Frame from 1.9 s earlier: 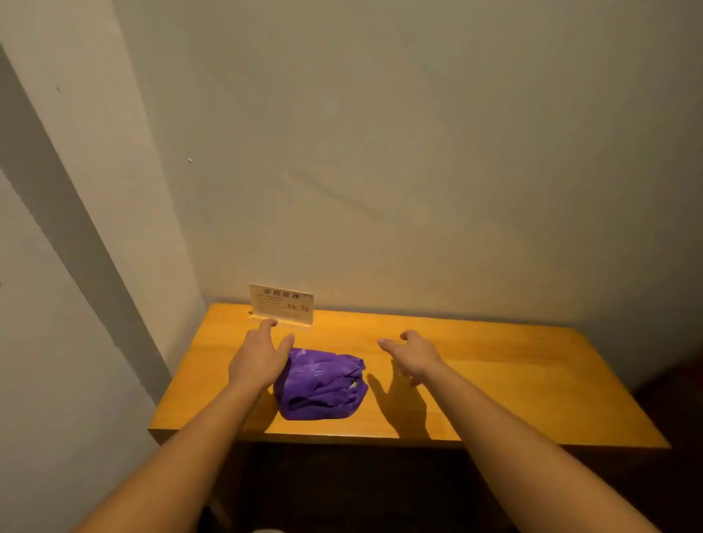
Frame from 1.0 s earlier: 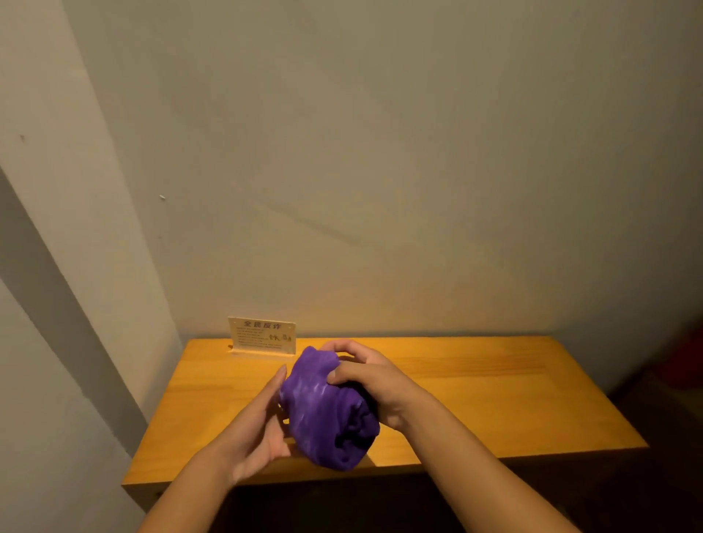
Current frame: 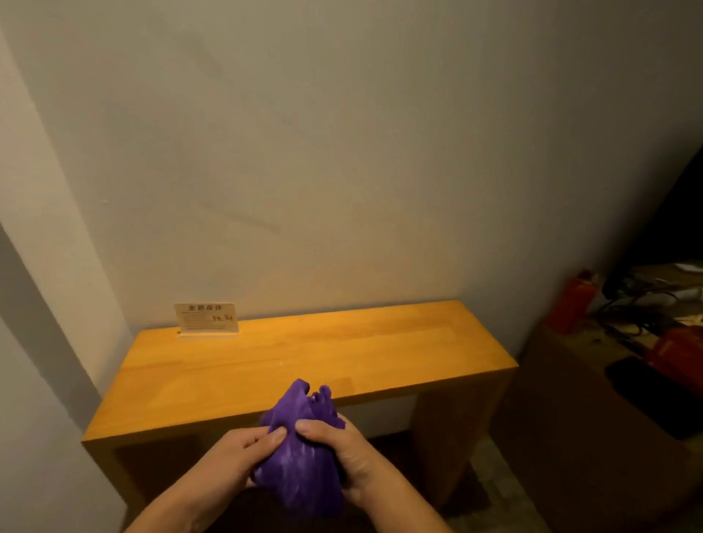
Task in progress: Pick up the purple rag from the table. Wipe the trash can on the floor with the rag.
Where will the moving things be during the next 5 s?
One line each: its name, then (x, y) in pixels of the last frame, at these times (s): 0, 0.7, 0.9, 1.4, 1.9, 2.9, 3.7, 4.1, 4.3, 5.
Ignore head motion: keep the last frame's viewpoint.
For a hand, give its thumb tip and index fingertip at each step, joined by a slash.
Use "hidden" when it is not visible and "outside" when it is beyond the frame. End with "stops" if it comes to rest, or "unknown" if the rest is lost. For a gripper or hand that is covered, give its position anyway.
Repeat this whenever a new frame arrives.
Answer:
purple rag: (301, 453) outside outside outside outside outside outside outside outside outside
left hand: (290, 424)/(302, 437) outside outside outside outside outside outside outside outside outside
right hand: (286, 437)/(286, 419) outside/(298, 519) outside outside outside outside outside outside outside outside

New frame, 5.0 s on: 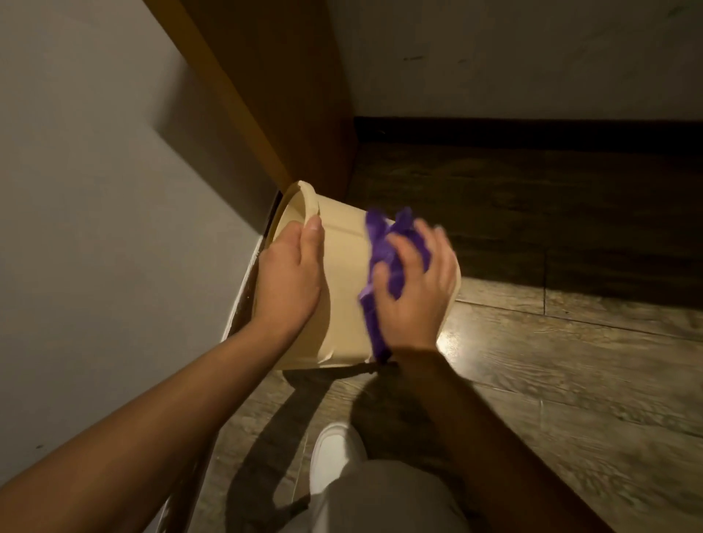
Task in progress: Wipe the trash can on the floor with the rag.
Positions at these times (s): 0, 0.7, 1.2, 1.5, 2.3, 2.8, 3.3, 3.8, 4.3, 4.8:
purple rag: (391, 269) (410, 257) (371, 252) (366, 269) (332, 264) (376, 288) (403, 315) (405, 278) (386, 274) (367, 264)
beige plastic trash can: (349, 277) (346, 270) (315, 284) (309, 269) (340, 280) (347, 282) (322, 270) (344, 288) (330, 267) (344, 279)
left hand: (312, 220)/(325, 244) (350, 262)/(370, 260) (362, 324)/(351, 255) (326, 316)/(340, 269) (307, 284)/(323, 260) (313, 289)/(330, 274) (323, 306)/(327, 321) (294, 252)/(314, 274) (343, 313)/(353, 285) (300, 228)/(326, 237)
right hand: (382, 265)/(393, 238) (414, 246)/(427, 222) (371, 236)/(383, 203) (351, 274)/(369, 230) (303, 294)/(297, 250) (353, 306)/(362, 265) (408, 309)/(420, 278) (401, 255)/(415, 229) (390, 261)/(404, 225) (359, 251)/(377, 212)

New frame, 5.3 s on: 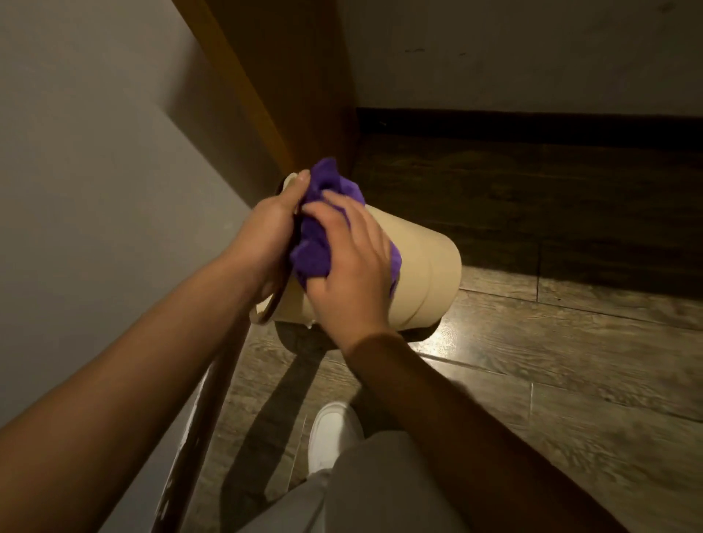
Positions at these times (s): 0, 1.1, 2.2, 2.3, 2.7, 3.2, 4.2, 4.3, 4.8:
purple rag: (335, 225) (402, 238) (395, 238) (390, 253) (337, 262) (379, 278) (342, 275) (347, 292) (421, 262)
beige plastic trash can: (362, 264) (336, 259) (344, 277) (342, 283) (359, 274) (352, 279) (358, 274) (358, 276) (351, 288)
left hand: (306, 177)/(332, 196) (295, 199)/(326, 230) (317, 252)/(324, 274) (308, 261)/(317, 282) (306, 236)/(319, 277) (316, 250)/(322, 275) (307, 231)/(322, 270) (310, 236)/(319, 276) (294, 273)/(305, 295)
right hand: (306, 259)/(309, 206) (379, 259)/(386, 216) (416, 191)/(410, 190) (406, 214)/(405, 214) (317, 275)/(325, 239) (376, 270)/(382, 233) (328, 298)/(331, 253) (337, 336)/(334, 287) (409, 238)/(415, 222)

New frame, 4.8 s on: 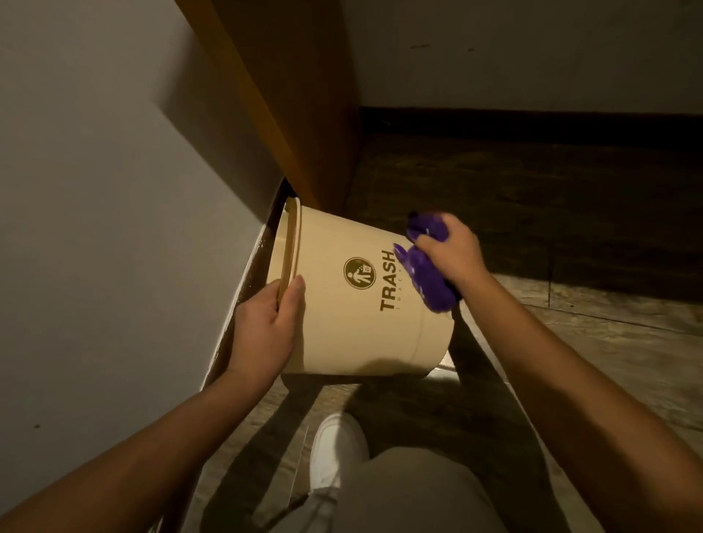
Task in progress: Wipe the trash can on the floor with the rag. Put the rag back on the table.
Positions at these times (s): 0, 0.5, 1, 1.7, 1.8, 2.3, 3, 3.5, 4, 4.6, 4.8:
purple rag: (428, 266) (390, 255) (372, 236) (403, 233) (371, 231) (406, 253) (453, 271) (464, 258) (412, 330) (454, 287) (407, 233)
beige plastic trash can: (357, 295) (365, 267) (353, 269) (356, 254) (352, 251) (340, 252) (337, 280) (335, 282) (306, 251) (319, 273) (319, 273)
left hand: (296, 279)/(307, 302) (343, 252)/(349, 233) (327, 248)/(327, 270) (337, 281)/(341, 267) (338, 236)/(346, 245) (322, 177)/(341, 201) (284, 204)/(299, 231) (243, 343)/(282, 331) (207, 261)/(221, 260) (246, 195)/(247, 214) (407, 139)/(368, 146)
right hand: (416, 241)/(422, 225) (374, 236)/(385, 192) (354, 212)/(359, 173) (406, 205)/(420, 167) (363, 219)/(372, 173) (405, 240)/(416, 205) (461, 247)/(466, 225) (395, 241)/(423, 233) (347, 273)/(359, 288) (374, 198)/(390, 218) outside/(331, 92)

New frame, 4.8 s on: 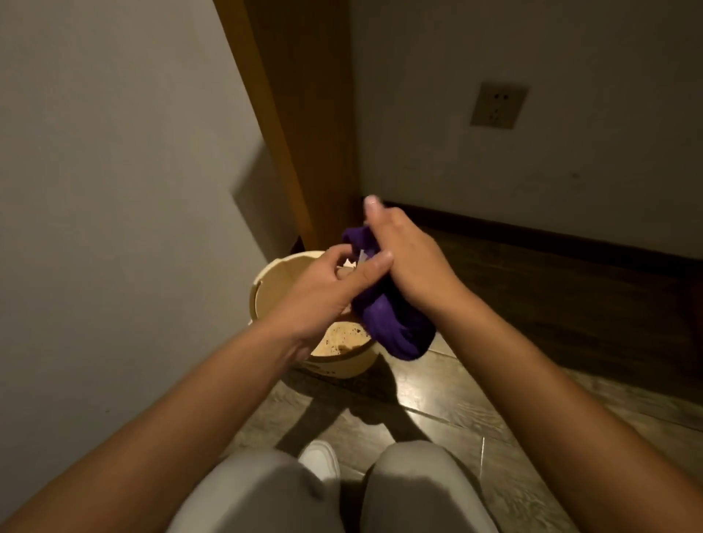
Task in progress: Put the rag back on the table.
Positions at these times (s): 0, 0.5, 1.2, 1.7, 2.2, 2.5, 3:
purple rag: (388, 302) hidden hidden hidden hidden hidden outside

